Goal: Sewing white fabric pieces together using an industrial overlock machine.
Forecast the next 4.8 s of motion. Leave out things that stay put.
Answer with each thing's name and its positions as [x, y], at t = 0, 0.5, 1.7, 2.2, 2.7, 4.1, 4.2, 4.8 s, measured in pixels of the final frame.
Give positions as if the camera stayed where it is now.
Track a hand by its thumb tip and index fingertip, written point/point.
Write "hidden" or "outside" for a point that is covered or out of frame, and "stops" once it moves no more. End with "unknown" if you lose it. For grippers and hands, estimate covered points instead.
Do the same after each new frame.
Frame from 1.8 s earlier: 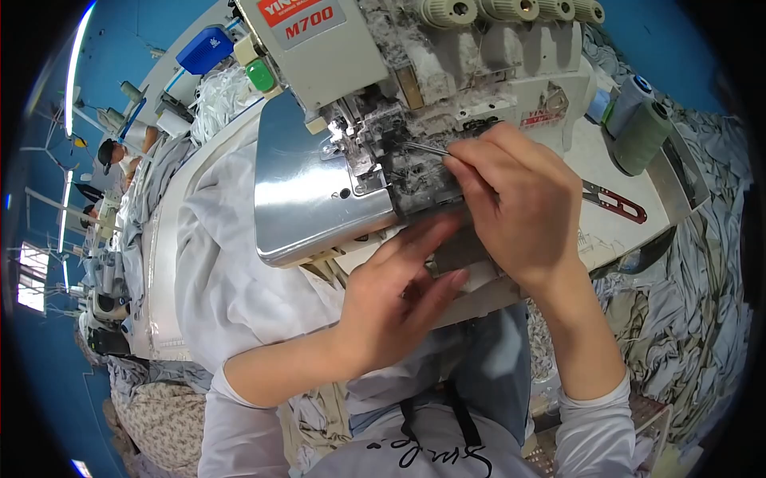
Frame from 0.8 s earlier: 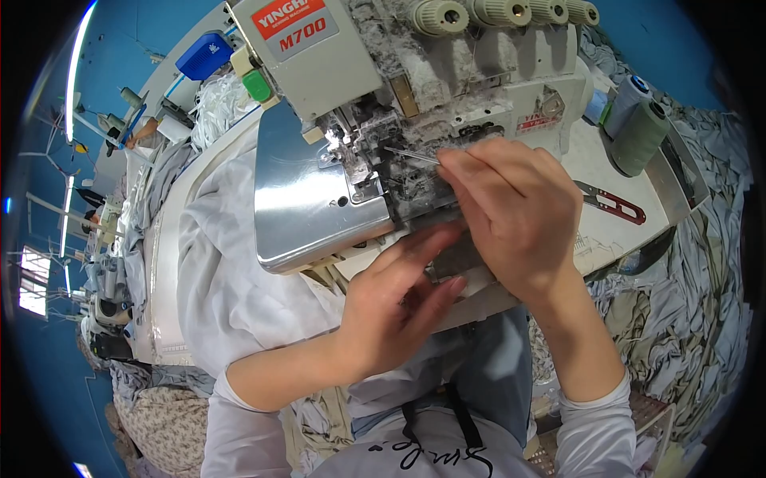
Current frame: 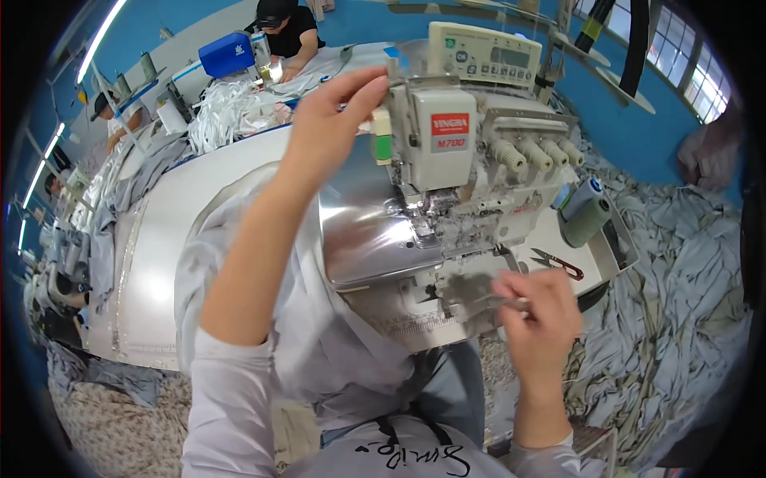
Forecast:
metal tweezers: [493, 300] [440, 235] hidden [585, 181] [578, 188] [442, 249] [442, 251] [431, 247]
presser foot arm: [419, 222] [419, 222] [353, 149] [317, 167] stops
left hand: [378, 85]/[380, 73] [393, 94]/[394, 92] [355, 189]/[361, 175] [397, 241]/[404, 225] [412, 210]/[415, 201] [399, 235]/[406, 214] [399, 236]/[405, 215] [395, 239]/[400, 219]
right hand: [497, 289]/[509, 272] [455, 246]/[444, 234] [569, 169]/[563, 166] [571, 174]/[571, 171] [565, 183]/[568, 189] [447, 273]/[457, 263] [447, 275]/[457, 265] [440, 273]/[450, 260]

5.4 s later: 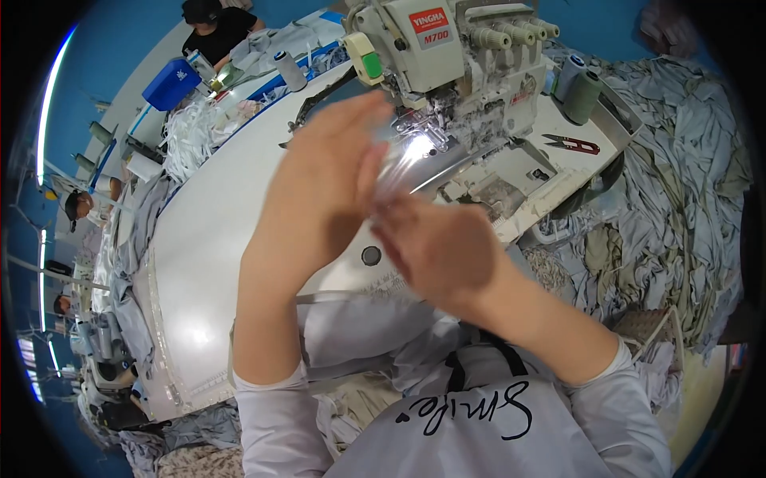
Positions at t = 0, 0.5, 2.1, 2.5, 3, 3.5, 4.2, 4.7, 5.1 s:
metal tweezers: [385, 191] [526, 173] [541, 54] [544, 58] [542, 52] [542, 49] [552, 65] [547, 65] [556, 74]
left hand: [376, 152]/[370, 123] [437, 200]/[408, 130] unknown
right hand: [396, 242]/[391, 222] [532, 192]/[536, 180] [537, 51]/[545, 52] [539, 54]/[547, 59] [536, 55]/[538, 53] [531, 53]/[536, 59] [541, 67]/[543, 69] [538, 68]/[538, 71] [554, 70]/[552, 68]

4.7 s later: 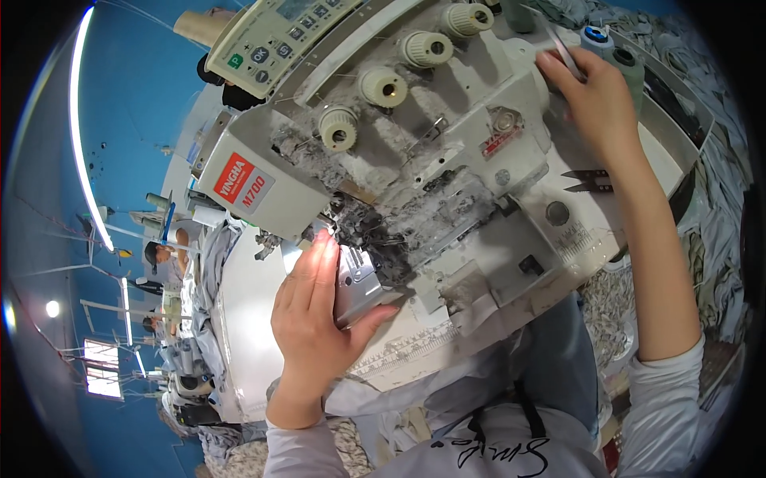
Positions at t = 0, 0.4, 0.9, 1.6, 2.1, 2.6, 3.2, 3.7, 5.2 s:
metal tweezers: [563, 53] [570, 69] [421, 238] [413, 239] [436, 248] [419, 249] [412, 253] [420, 236] [408, 225]
right hand: [548, 63]/[554, 65] [561, 66]/[565, 59] [472, 251]/[460, 227] [452, 249]/[451, 245] [464, 256]/[470, 251] [454, 259]/[457, 249] [449, 261]/[446, 251] [450, 234]/[459, 236] [430, 223]/[442, 222]

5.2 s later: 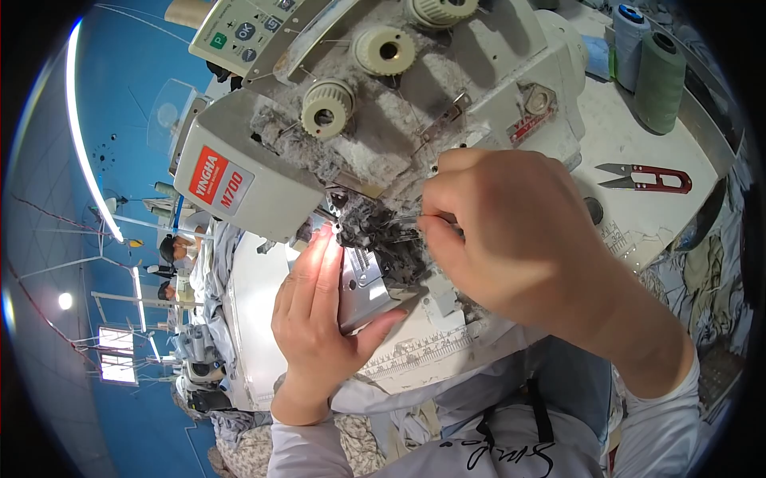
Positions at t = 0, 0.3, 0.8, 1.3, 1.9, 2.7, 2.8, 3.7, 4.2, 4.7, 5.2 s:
metal tweezers: [416, 222] [412, 223] [410, 222] [409, 219] [412, 216] [416, 208] [418, 206] [595, 15] [600, 34] [461, 230] [422, 231]
right hand: [441, 221]/[456, 219] [443, 223]/[456, 221] [443, 225]/[451, 218] [439, 223]/[451, 215] [441, 221]/[455, 214] [436, 217]/[441, 212] [436, 214]/[441, 210] [571, 7]/[567, 2] [572, 26]/[568, 21] [508, 231]/[500, 202] [452, 251]/[455, 234]

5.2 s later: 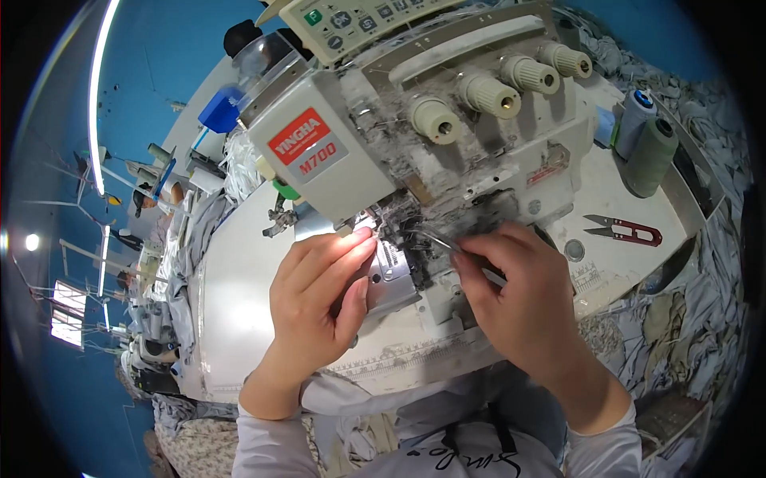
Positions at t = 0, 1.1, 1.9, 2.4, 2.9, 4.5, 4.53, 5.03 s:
metal tweezers: [443, 243] [453, 217] hidden hidden hidden [407, 274] [403, 278] [380, 344]
left hand: [359, 279]/[370, 246] [379, 236]/[377, 226] [374, 245]/[364, 235] [368, 248]/[360, 241] [367, 250]/[361, 246] [364, 242]/[362, 233] [360, 240]/[358, 231] [392, 240]/[383, 216]
right hand: [466, 264]/[471, 250] [482, 233]/[479, 218] [586, 74]/[579, 67] [567, 61]/[564, 64] [595, 73]/[594, 75] [422, 294]/[426, 269] [417, 298]/[421, 274] [403, 365]/[389, 341]

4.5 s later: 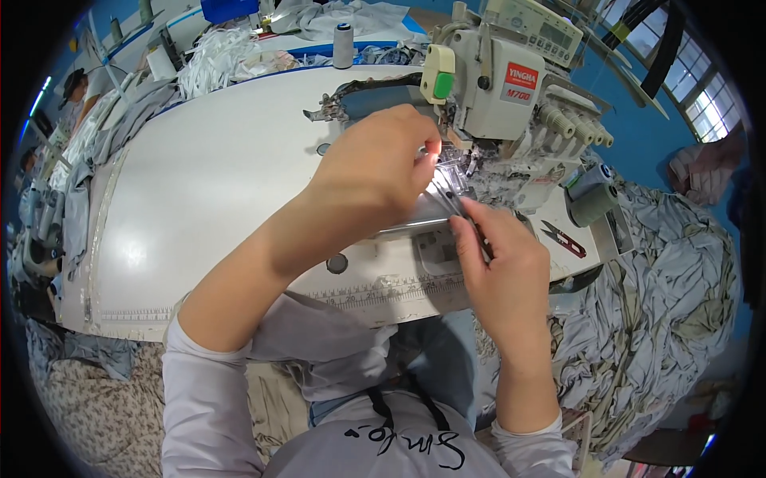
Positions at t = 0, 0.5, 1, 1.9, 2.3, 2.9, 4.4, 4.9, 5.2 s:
metal tweezers: [455, 206] [416, 261] [503, 270] [496, 282] [499, 269] [498, 271] [484, 266] [464, 274] [462, 274]
left hand: [432, 161]/[425, 153] [443, 173]/[435, 153] [427, 168]/[426, 144] [423, 153]/[425, 154] [411, 140]/[410, 143] [407, 153]/[409, 148] [437, 153]/[432, 138] [445, 150]/[448, 146] [442, 150]/[442, 145]
right hand: [465, 224]/[472, 206] [433, 285]/[434, 257] [508, 286]/[514, 271] [503, 293]/[516, 275] [499, 282]/[514, 265] [502, 282]/[514, 265] [492, 277]/[507, 265] [471, 287]/[483, 279] [472, 289]/[483, 282]

